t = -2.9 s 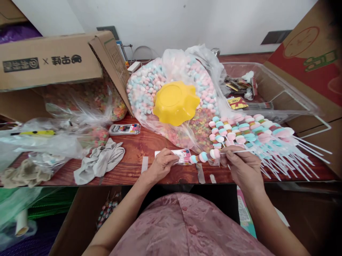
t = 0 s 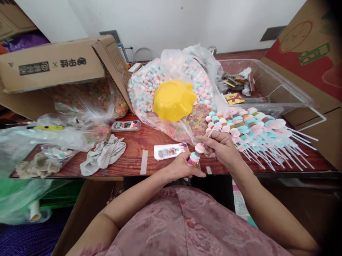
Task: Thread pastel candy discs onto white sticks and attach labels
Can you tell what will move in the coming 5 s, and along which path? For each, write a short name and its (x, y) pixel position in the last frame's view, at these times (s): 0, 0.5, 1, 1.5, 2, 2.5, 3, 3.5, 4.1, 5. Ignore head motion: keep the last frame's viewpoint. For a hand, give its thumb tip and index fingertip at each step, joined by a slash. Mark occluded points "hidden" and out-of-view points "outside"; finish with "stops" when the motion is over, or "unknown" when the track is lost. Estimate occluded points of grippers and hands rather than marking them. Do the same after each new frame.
pastel candy skewer: (198, 151) (203, 151) (193, 158) (195, 168) (201, 167) (202, 159) (196, 157) (194, 154) (188, 155) (185, 151)
printed clear candy wrapper: (191, 163) (190, 159) (189, 165) (192, 183) (190, 179) (185, 165) (182, 161) (182, 160) (176, 160) (179, 158)
left hand: (209, 177)/(198, 168) (206, 170)/(197, 161) (204, 174)/(199, 151) (210, 181)/(199, 148) (205, 195)/(196, 190) (202, 173)/(197, 164) (198, 168)/(192, 160) (196, 166)/(190, 159) (191, 167)/(185, 157) (187, 165)/(178, 136)
right hand: (202, 138)/(205, 145) (206, 140)/(211, 149) (197, 145)/(203, 154) (192, 160)/(198, 165) (210, 154)/(208, 159) (224, 151)/(217, 157) (210, 149)/(208, 157) (206, 146)/(208, 157) (197, 145)/(198, 153) (180, 158)/(182, 146)

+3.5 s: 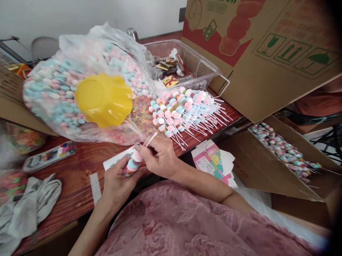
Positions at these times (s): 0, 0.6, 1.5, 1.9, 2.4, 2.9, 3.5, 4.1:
pastel candy skewer: (136, 159) (132, 161) (131, 157) (126, 165) (130, 165) (116, 161) (114, 161) (114, 167)
printed clear candy wrapper: (128, 170) (124, 172) (125, 168) (126, 180) (128, 181) (124, 178) (120, 176) (125, 175)
left hand: (145, 168)/(139, 163) (142, 171)/(136, 162) (139, 170)/(121, 143) (137, 188)/(135, 188) (141, 187)/(138, 186) (139, 188)/(133, 184) (136, 188)/(132, 178) (142, 184)/(135, 177)
right hand: (138, 147)/(146, 157) (133, 148)/(140, 155) (124, 170)/(123, 155) (127, 178)/(115, 166) (130, 176)/(120, 166) (115, 139)/(121, 140) (116, 140)/(120, 139) (113, 147)/(121, 148)

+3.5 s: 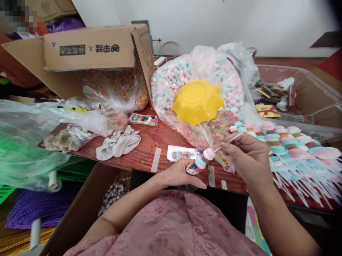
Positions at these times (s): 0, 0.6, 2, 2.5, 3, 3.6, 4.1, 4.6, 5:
pastel candy skewer: (206, 157) (204, 161) (192, 170) (193, 176) (200, 174) (213, 171) (211, 177) (206, 183) (190, 178)
printed clear candy wrapper: (193, 169) (196, 170) (187, 180) (190, 183) (200, 182) (213, 174) (213, 185) (204, 190) (186, 183)
left hand: (209, 191)/(200, 178) (212, 192)/(202, 179) (216, 180)/(203, 180) (218, 165)/(205, 179) (204, 160)/(196, 168) (209, 166)/(206, 155) (207, 169)/(206, 165) (209, 175)/(208, 174) (201, 175)/(194, 181)
right hand: (221, 142)/(224, 144) (215, 146)/(219, 151) (202, 160)/(201, 161) (205, 154)/(204, 155) (201, 156)/(200, 158) (218, 166)/(211, 159) (216, 166)/(209, 166) (210, 165)/(207, 171) (198, 175)/(191, 166)

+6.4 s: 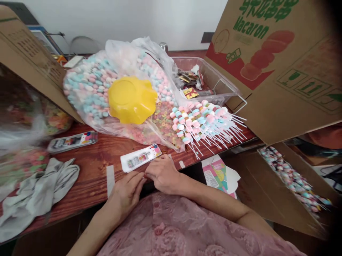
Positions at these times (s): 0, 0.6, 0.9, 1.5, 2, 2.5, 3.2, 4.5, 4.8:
pastel candy skewer: (128, 182) (119, 171) (120, 166) (118, 163) (128, 165) (131, 173) (154, 179) (140, 176) (142, 178)
printed clear candy wrapper: (126, 187) (119, 177) (120, 173) (118, 170) (127, 172) (130, 180) (151, 184) (137, 182) (140, 185)
gold twist tie: hidden hidden hidden hidden hidden hidden hidden (156, 166) (143, 163)
left hand: (145, 181)/(149, 179) (121, 158)/(124, 160) (121, 156)/(125, 155) (117, 154)/(123, 154) (127, 154)/(132, 156) (135, 159)/(140, 163) (160, 171)/(158, 179) (146, 163)/(150, 169) (148, 168)/(149, 173)
right hand: (146, 175)/(149, 178) (166, 167)/(159, 168) (178, 127)/(176, 130) (183, 134)/(180, 137) (168, 159)/(165, 159) (173, 153)/(172, 157) (162, 174)/(164, 170) (160, 171)/(164, 178) (152, 167)/(142, 166)

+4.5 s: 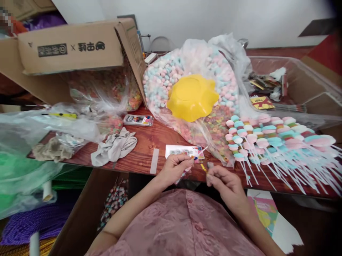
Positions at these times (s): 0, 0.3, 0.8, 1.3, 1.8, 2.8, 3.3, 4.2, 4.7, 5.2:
pastel candy skewer: (187, 169) (187, 173) (188, 169) (194, 167) (185, 199) (187, 209) (187, 183) (177, 162) (109, 202) hidden
printed clear candy wrapper: (183, 174) (184, 178) (184, 174) (181, 183) (177, 193) (180, 203) (185, 180) (175, 175) (107, 204) hidden
gold twist tie: (204, 168) (192, 159) (195, 159) (201, 165) (196, 195) hidden hidden (179, 149) hidden hidden
left hand: (198, 161)/(196, 168) (196, 166)/(194, 171) (195, 162)/(193, 167) (201, 169)/(198, 177) (194, 212)/(197, 207) (189, 227)/(223, 208) (184, 191)/(183, 186) (182, 168)/(187, 156) (114, 199)/(118, 191) (188, 160)/(189, 160)
right hand: (207, 175)/(208, 183) (199, 167)/(190, 161) (197, 166)/(199, 166) (201, 169)/(202, 173) (207, 205)/(200, 205) (214, 220)/(198, 220) (201, 189)/(196, 191) (186, 154)/(179, 156) (162, 192)/(155, 184) (243, 170)/(232, 166)

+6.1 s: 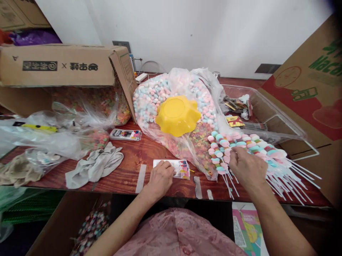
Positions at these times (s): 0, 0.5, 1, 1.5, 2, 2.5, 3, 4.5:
pastel candy skewer: (227, 153) (213, 170) (209, 180) (211, 176) (208, 176) (212, 164) (199, 170) (197, 173)
right hand: (234, 151)/(233, 151) (240, 182)/(234, 180) (225, 179)/(222, 184) (231, 180)/(227, 186) (224, 180)/(220, 184) (244, 173)/(235, 173) (223, 177)/(216, 176) (223, 179)/(215, 178)

